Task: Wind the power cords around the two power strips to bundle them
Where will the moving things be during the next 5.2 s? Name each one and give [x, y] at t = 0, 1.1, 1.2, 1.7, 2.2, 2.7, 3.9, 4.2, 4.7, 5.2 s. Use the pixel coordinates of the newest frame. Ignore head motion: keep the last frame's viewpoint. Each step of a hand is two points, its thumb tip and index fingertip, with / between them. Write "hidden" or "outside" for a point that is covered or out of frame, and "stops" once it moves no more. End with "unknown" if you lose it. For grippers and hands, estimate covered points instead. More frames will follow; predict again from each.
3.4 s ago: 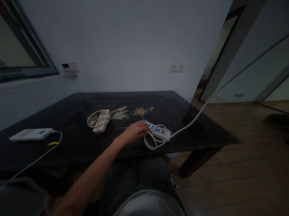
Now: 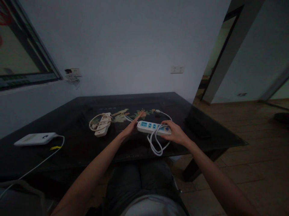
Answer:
white power strip with blue sockets and cord: [154, 128] [165, 114] [165, 114] [155, 119] [139, 132] [132, 129] [129, 134] [130, 138] [131, 140] [131, 144]
right hand: [162, 135]/[161, 124] [170, 122]/[173, 114] [170, 122]/[173, 114] [164, 126]/[163, 116] [151, 129]/[143, 120] [166, 133]/[163, 132] [173, 130]/[172, 132] [169, 128]/[168, 133] [165, 117]/[165, 117] [160, 117]/[160, 117]

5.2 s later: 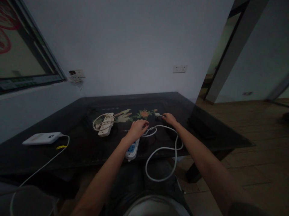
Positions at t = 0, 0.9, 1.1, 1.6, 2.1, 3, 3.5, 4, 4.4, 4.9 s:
white power strip with blue sockets and cord: [134, 144] [139, 144] [145, 145] [147, 142] [148, 141] [148, 141] [145, 139] stops
left hand: [147, 127]/[149, 125] [148, 122]/[148, 123] [148, 121]/[147, 122] [146, 116]/[147, 118] [148, 118]/[148, 117] [128, 105]/[126, 103] [100, 96]/[96, 93] [93, 97]/[90, 95] [106, 95]/[104, 93] [118, 81]/[114, 78]
right hand: [163, 118]/[162, 117] [150, 124]/[152, 123] [152, 122]/[153, 123] [148, 120]/[147, 120] [151, 117]/[151, 118] [157, 119]/[159, 118] [166, 120]/[168, 120] [171, 116]/[172, 117] [168, 117]/[169, 115] [129, 110]/[131, 111]

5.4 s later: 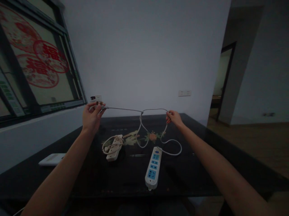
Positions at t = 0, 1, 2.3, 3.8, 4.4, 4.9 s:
left hand: [101, 105]/[97, 105] [127, 154]/[134, 155] [139, 147]/[138, 143] unknown
right hand: [166, 113]/[167, 116] [168, 115]/[167, 118] [162, 118]/[161, 121] [181, 130]/[182, 134] [151, 143]/[148, 138] [126, 163]/[122, 164]

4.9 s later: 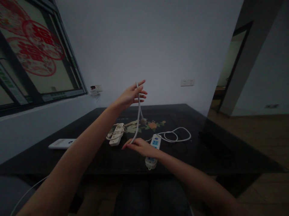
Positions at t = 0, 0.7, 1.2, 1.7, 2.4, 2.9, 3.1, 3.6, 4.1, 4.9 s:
left hand: [142, 87]/[144, 83] [143, 102]/[144, 102] [142, 111]/[142, 112] [138, 130]/[138, 128] [147, 135]/[153, 137] [132, 117]/[136, 118] [127, 125]/[132, 125] [142, 157]/[145, 149] [147, 118]/[149, 117] [140, 145]/[138, 152]
right hand: [127, 146]/[124, 147] [157, 130]/[154, 130] [158, 134]/[153, 133] [145, 148]/[144, 141] [157, 135]/[155, 135] [159, 128]/[161, 129] [165, 118]/[166, 121] [171, 94]/[169, 97] [154, 111]/[152, 113] [177, 100]/[176, 102]

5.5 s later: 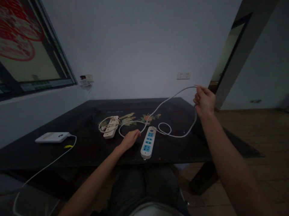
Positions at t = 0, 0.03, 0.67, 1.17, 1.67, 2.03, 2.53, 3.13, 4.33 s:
white power strip with blue sockets and cord: [149, 142] [149, 142] [148, 142] [149, 141] [147, 139] [134, 142] [102, 149] [135, 148] [140, 152]
left hand: [140, 133]/[141, 137] [140, 132]/[141, 136] [144, 133]/[147, 130] [153, 144]/[147, 136] [148, 146]/[144, 137] [140, 151]/[129, 137] [129, 166]/[105, 148] [141, 150]/[131, 138] [140, 153]/[137, 144]
right hand: [196, 87]/[196, 87] [195, 89]/[195, 87] [173, 110]/[172, 109] [167, 127]/[167, 127] [169, 131]/[167, 131] [173, 127]/[172, 132] [141, 148]/[142, 148] [162, 164]/[154, 155] [150, 165]/[144, 160]

